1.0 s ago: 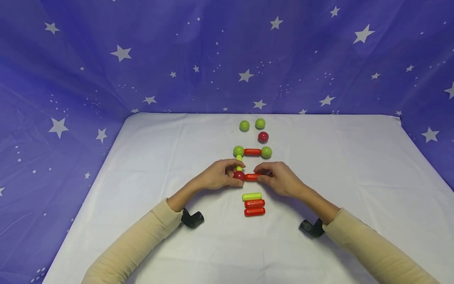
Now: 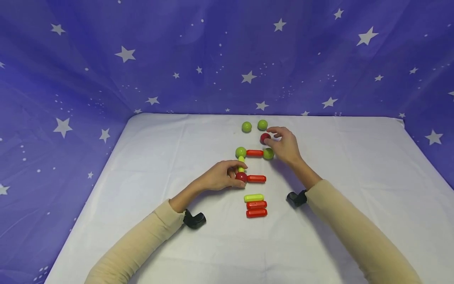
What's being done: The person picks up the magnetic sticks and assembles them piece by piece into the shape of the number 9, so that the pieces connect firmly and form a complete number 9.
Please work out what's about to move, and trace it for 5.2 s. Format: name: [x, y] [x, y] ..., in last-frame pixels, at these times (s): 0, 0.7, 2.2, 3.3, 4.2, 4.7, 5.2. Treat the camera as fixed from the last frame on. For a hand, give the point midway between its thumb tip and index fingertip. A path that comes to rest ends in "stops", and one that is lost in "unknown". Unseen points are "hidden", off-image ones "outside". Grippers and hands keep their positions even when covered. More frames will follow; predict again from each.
red magnetic ball: [265, 139] [265, 139] [270, 140] [275, 162] [274, 174] [272, 178] [272, 178]
right hand: [265, 135] [263, 137] [267, 139] [272, 163] [270, 175] [268, 180] [268, 179]

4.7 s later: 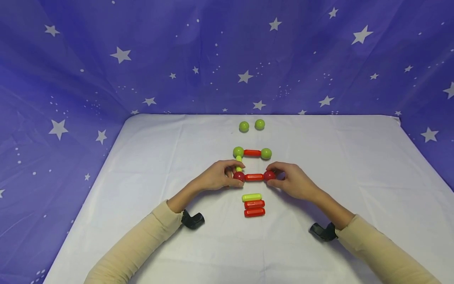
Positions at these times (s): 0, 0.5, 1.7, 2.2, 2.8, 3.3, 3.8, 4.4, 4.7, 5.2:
yellow magnetic stick: [252, 197] [252, 197] [252, 197] [252, 197] [252, 197] [252, 197] [267, 196] [276, 196] [276, 196] [278, 181]
right hand: [266, 179] [266, 178] [267, 177] [269, 175] [254, 193] [253, 196] [269, 197] [275, 199] [276, 197] [276, 180]

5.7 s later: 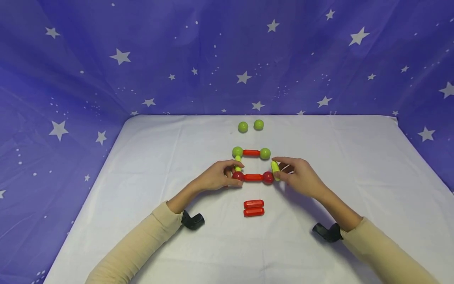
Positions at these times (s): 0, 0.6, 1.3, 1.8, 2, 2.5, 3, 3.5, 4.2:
yellow magnetic stick: [276, 170] [269, 162] [268, 163] stops
right hand: [273, 169] [267, 160] [265, 161] [264, 162] [264, 162] [264, 163] [264, 161] [265, 162] [270, 171]

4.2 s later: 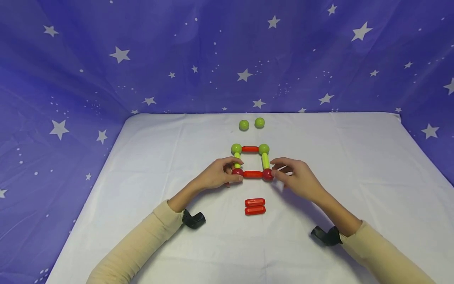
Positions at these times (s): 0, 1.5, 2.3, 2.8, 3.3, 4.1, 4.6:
red magnetic stick: [255, 203] [257, 201] [274, 201] [274, 201] [273, 195] stops
right hand: [271, 170] [256, 198] [271, 202] [271, 202] [270, 194] stops

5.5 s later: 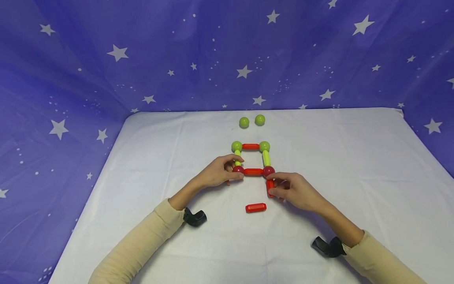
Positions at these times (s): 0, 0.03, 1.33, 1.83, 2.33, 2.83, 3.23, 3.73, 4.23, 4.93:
right hand: [267, 188] [267, 189] [268, 187] [267, 187] [268, 185] [273, 144] [264, 122] [259, 117] stops

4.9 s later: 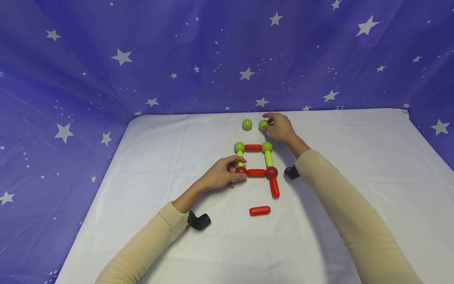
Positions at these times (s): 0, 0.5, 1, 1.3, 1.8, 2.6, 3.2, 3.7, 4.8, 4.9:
green magnetic ball: [264, 125] [267, 126] [272, 131] [273, 134] [276, 149] [283, 191] [281, 199] stops
right hand: [263, 122] [265, 125] [270, 129] [270, 133] [272, 149] [278, 194] [276, 200] stops

